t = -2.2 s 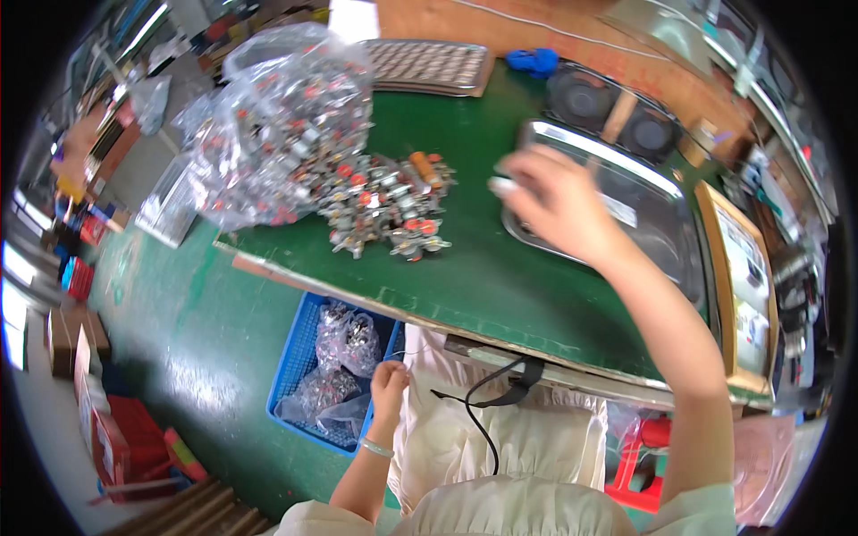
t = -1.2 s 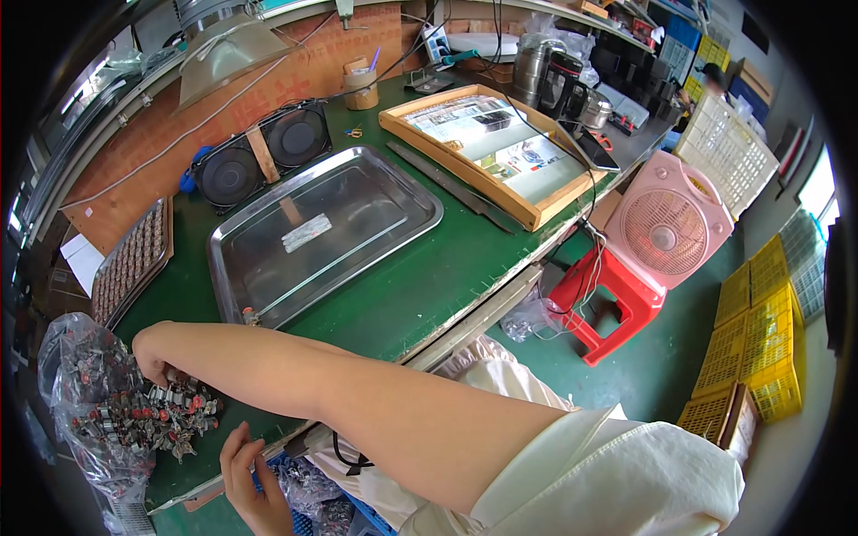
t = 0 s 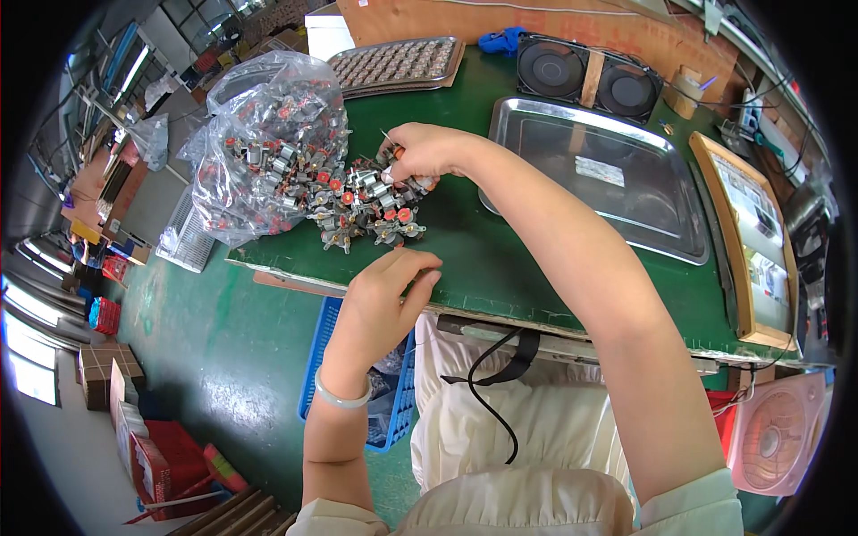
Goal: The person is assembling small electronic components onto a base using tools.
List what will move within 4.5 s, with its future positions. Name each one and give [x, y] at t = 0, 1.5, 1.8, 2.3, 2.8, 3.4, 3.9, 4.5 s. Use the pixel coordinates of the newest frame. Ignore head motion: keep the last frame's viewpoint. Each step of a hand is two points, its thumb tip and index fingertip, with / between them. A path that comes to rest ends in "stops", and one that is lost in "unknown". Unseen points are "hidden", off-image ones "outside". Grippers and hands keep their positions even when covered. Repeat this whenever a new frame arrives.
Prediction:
orange-handled screwdriver: [399, 153] hidden hidden [661, 251] [670, 256] [552, 253] [530, 279] [548, 272]
small bunch of metal components with red caps: hidden hidden hidden hidden [481, 263] [490, 283] [492, 278] [505, 273]
left hand: [430, 276]/[433, 264] [408, 221]/[413, 184] [440, 204]/[434, 171] [371, 132]/[345, 123] [484, 283]/[477, 244] [485, 290]/[481, 259] [499, 302]/[477, 241] [509, 292]/[500, 207]
right hand: [388, 185]/[384, 168] [685, 272]/[680, 253] [674, 251]/[674, 227] [655, 256]/[655, 237] [657, 254]/[658, 233] [526, 281]/[523, 256] [517, 294]/[505, 258] [538, 288]/[512, 246]

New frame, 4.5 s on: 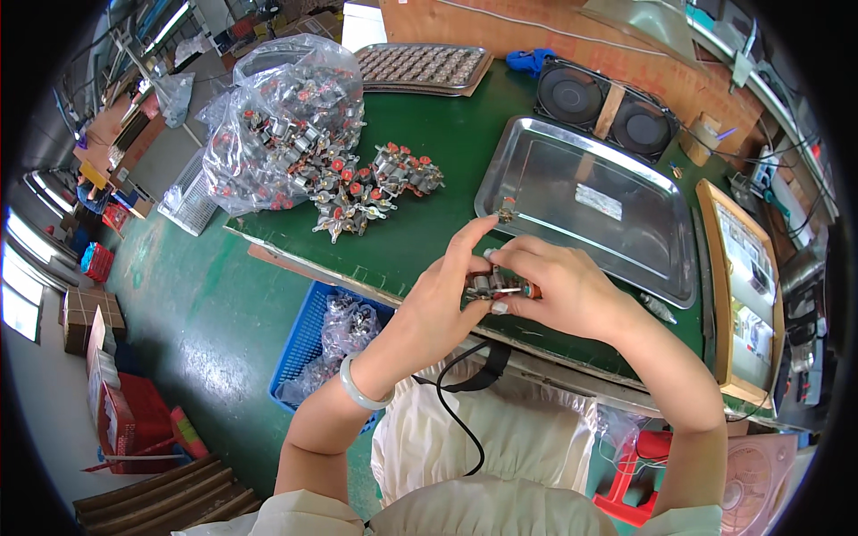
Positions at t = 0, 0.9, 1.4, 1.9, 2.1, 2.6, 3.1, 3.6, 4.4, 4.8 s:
orange-handled screwdriver: [527, 289] [527, 289] [520, 274] [562, 310] [592, 299] [609, 308] [614, 322] [628, 326] [646, 333] [631, 344]
small bunch of metal components with red caps: [485, 284] [468, 282] [475, 283] [435, 251] stops
metal component with red cap: hidden [498, 276] [493, 278] [536, 284] [544, 283] [565, 287] [589, 308] [591, 314] [570, 306] [566, 308]
left hand: [486, 303]/[490, 220] [445, 287]/[460, 240] [470, 293]/[482, 266] [530, 308]/[531, 266] [537, 298]/[542, 269] [559, 313]/[567, 270] [574, 313]/[584, 290] [585, 325]/[587, 303] [569, 319]/[574, 295] [568, 319]/[571, 298]
right hand: [515, 303]/[496, 260] [505, 307]/[510, 258] [497, 293]/[502, 273] [549, 305]/[548, 259] [562, 302]/[562, 263] [584, 303]/[591, 286] [603, 321]/[615, 302] [604, 323]/[615, 309] [631, 333]/[642, 311] [610, 336]/[618, 310]

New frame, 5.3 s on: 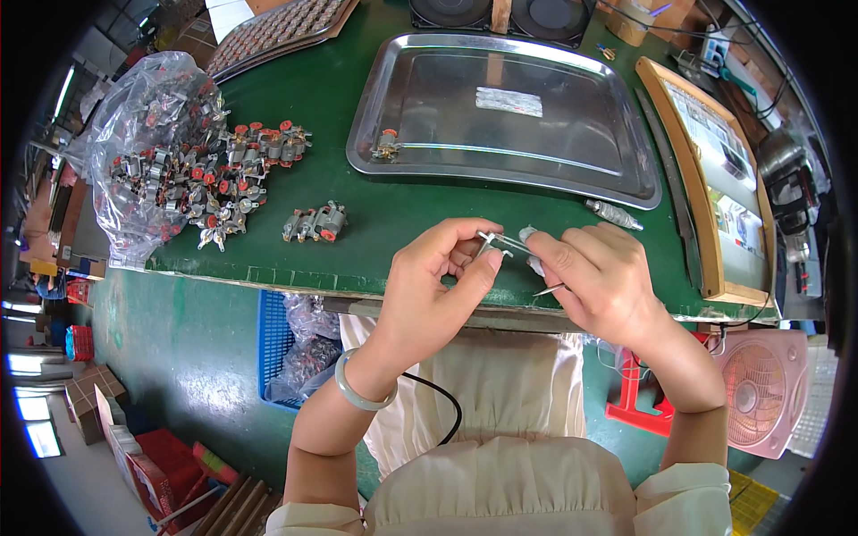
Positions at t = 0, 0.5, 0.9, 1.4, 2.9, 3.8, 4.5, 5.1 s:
orange-handled screwdriver: [555, 288] [588, 283] [586, 291] [584, 288] [589, 226] [613, 263] [648, 261] [653, 270]
metal tweezers: [523, 248] [539, 254] [543, 261] [547, 255] [574, 223] [592, 245] [608, 254] hidden
gray tape-wrapped tool: [614, 214] [614, 214] [614, 214] [614, 214] [614, 214] [614, 214] [604, 235] [569, 239]
metal component with red cap: [491, 244] [487, 239] [496, 243] [499, 235] [541, 240] [495, 180] [527, 199] [538, 192]
left hand: [494, 259]/[494, 234] [487, 257]/[492, 228] [495, 258]/[501, 227] [495, 251]/[505, 221] [522, 247]/[525, 227] [484, 184]/[488, 162] [509, 194]/[515, 178] [517, 204]/[522, 185]
right hand: [550, 266]/[539, 238] [560, 271]/[554, 240] [564, 283]/[555, 254] [571, 277]/[561, 251] [556, 231]/[562, 219] [601, 268]/[615, 246] [634, 261]/[644, 243] [619, 264]/[604, 282]

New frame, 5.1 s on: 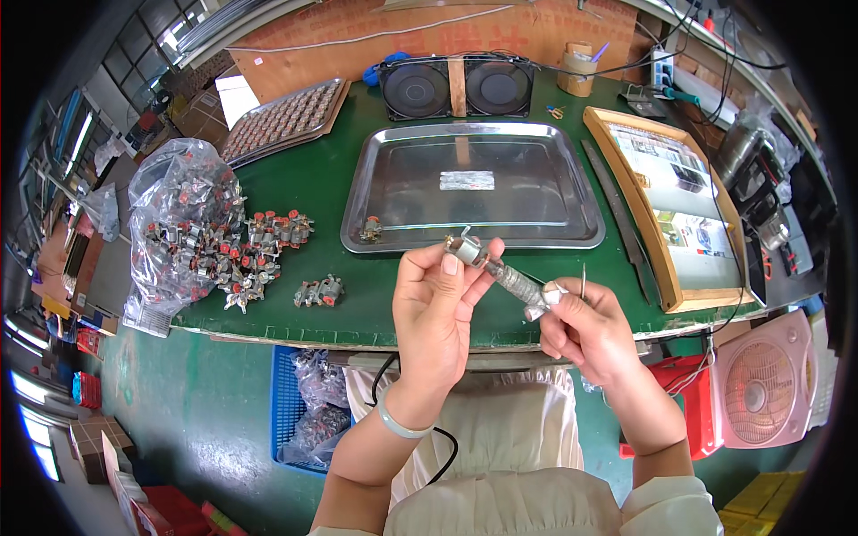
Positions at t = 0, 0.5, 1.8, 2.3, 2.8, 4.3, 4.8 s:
orange-handled screwdriver: [583, 292] [561, 312] hidden hidden hidden [443, 203] [644, 193]
gray tape-wrapped tool: [519, 284] [520, 293] [591, 261] stops
metal component with red cap: [468, 249] [473, 257] [464, 274] [462, 283] [463, 282] hidden [394, 266]
bunch of small brass frames: hidden hidden [642, 179] [642, 179] [642, 178] [435, 272] [435, 272]
left hand: [451, 260]/[457, 246] [456, 266]/[453, 253] [457, 273]/[458, 270] stops
right hand: [551, 293]/[543, 311] [521, 311]/[534, 296] [645, 160]/[659, 167] [625, 152]/[640, 148] [641, 155]/[645, 158] [432, 227]/[454, 223] [632, 204]/[640, 204]

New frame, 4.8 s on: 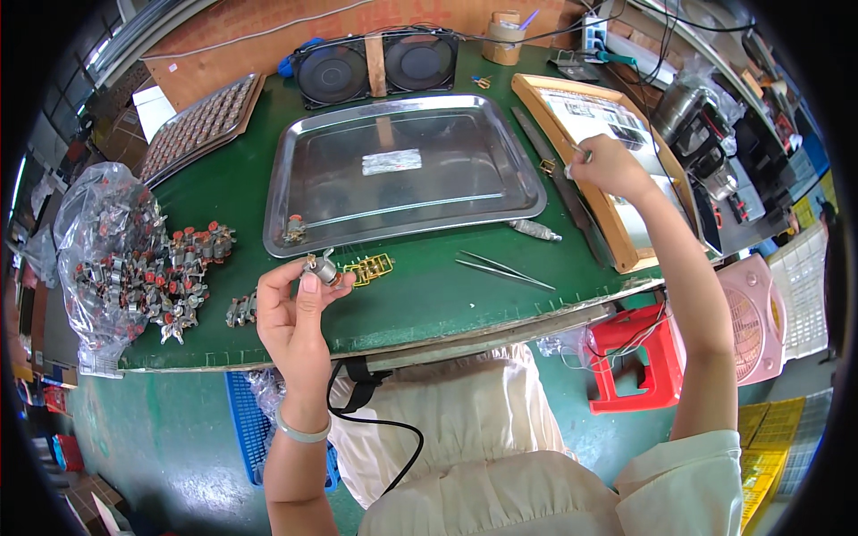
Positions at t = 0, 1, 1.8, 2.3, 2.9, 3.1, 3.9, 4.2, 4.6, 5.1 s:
orange-handled screwdriver: [585, 155] hidden [439, 265] [442, 273] [456, 281] [445, 313] [424, 325] [429, 325] [433, 328] [424, 331]
metal component with red cap: [323, 269] [294, 277] [325, 295] [377, 301] [380, 300] [359, 305] [353, 291] [353, 292] [346, 300] [341, 304]
small brass frame: [547, 166] [436, 252] [414, 256] [393, 292] [392, 294] [367, 295] [356, 284] [356, 286] [350, 295] [346, 298]
left hand: [307, 277]/[312, 263] [279, 287]/[279, 275] [315, 300]/[314, 287] [363, 301]/[361, 292] [372, 313]/[362, 294] [356, 313]/[344, 292] [340, 304]/[334, 271] [344, 307]/[330, 273] [342, 319]/[321, 283] [337, 323]/[314, 287]
right hand: [573, 168]/[581, 167] [472, 188]/[463, 183] [424, 272]/[402, 228] [395, 294]/[386, 259] [404, 304]/[411, 257] [448, 333]/[423, 292] [442, 327]/[417, 318] [426, 339]/[422, 295] [437, 338]/[439, 310] [439, 328]/[436, 331]

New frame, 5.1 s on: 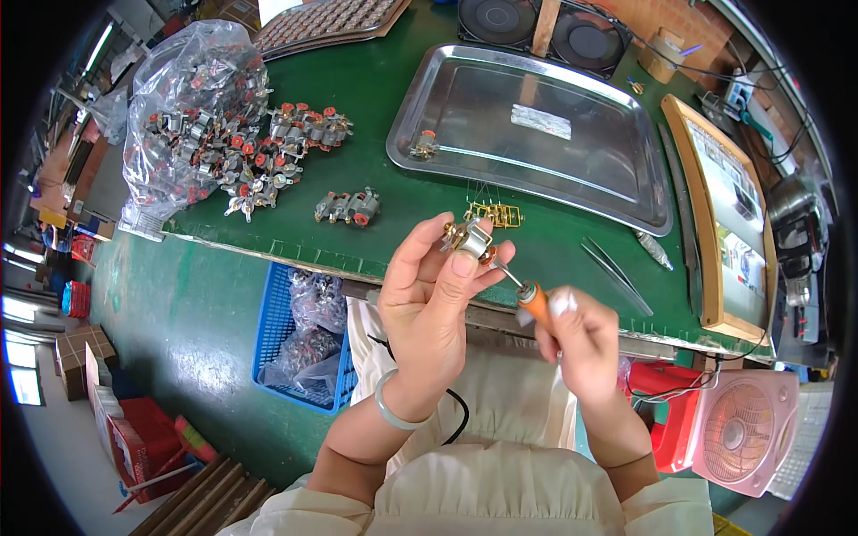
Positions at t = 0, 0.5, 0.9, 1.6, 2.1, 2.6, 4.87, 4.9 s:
orange-handled screwdriver: [535, 301] [552, 297] [589, 213] [573, 196] [568, 202] [570, 196] stops
metal component with red cap: [472, 240] [477, 234] [519, 255] [521, 255] [525, 257] [530, 252] [523, 253] [522, 253]
small brass frame: [466, 236] [472, 230] [522, 254] [523, 255] [526, 256] [533, 252] [524, 252] [524, 252]
left hand: [462, 258]/[445, 211] [468, 249]/[457, 204] [512, 272]/[522, 237] [513, 272]/[522, 238] [519, 270]/[526, 238] [523, 269]/[529, 238] [516, 268]/[524, 237] [516, 268]/[524, 237]
right hand: [555, 305]/[543, 305] [571, 274]/[560, 286] [598, 222]/[615, 157] [593, 197]/[595, 131] [580, 185]/[577, 135] [575, 169]/[568, 129] [596, 182]/[573, 131] [599, 182]/[573, 130]

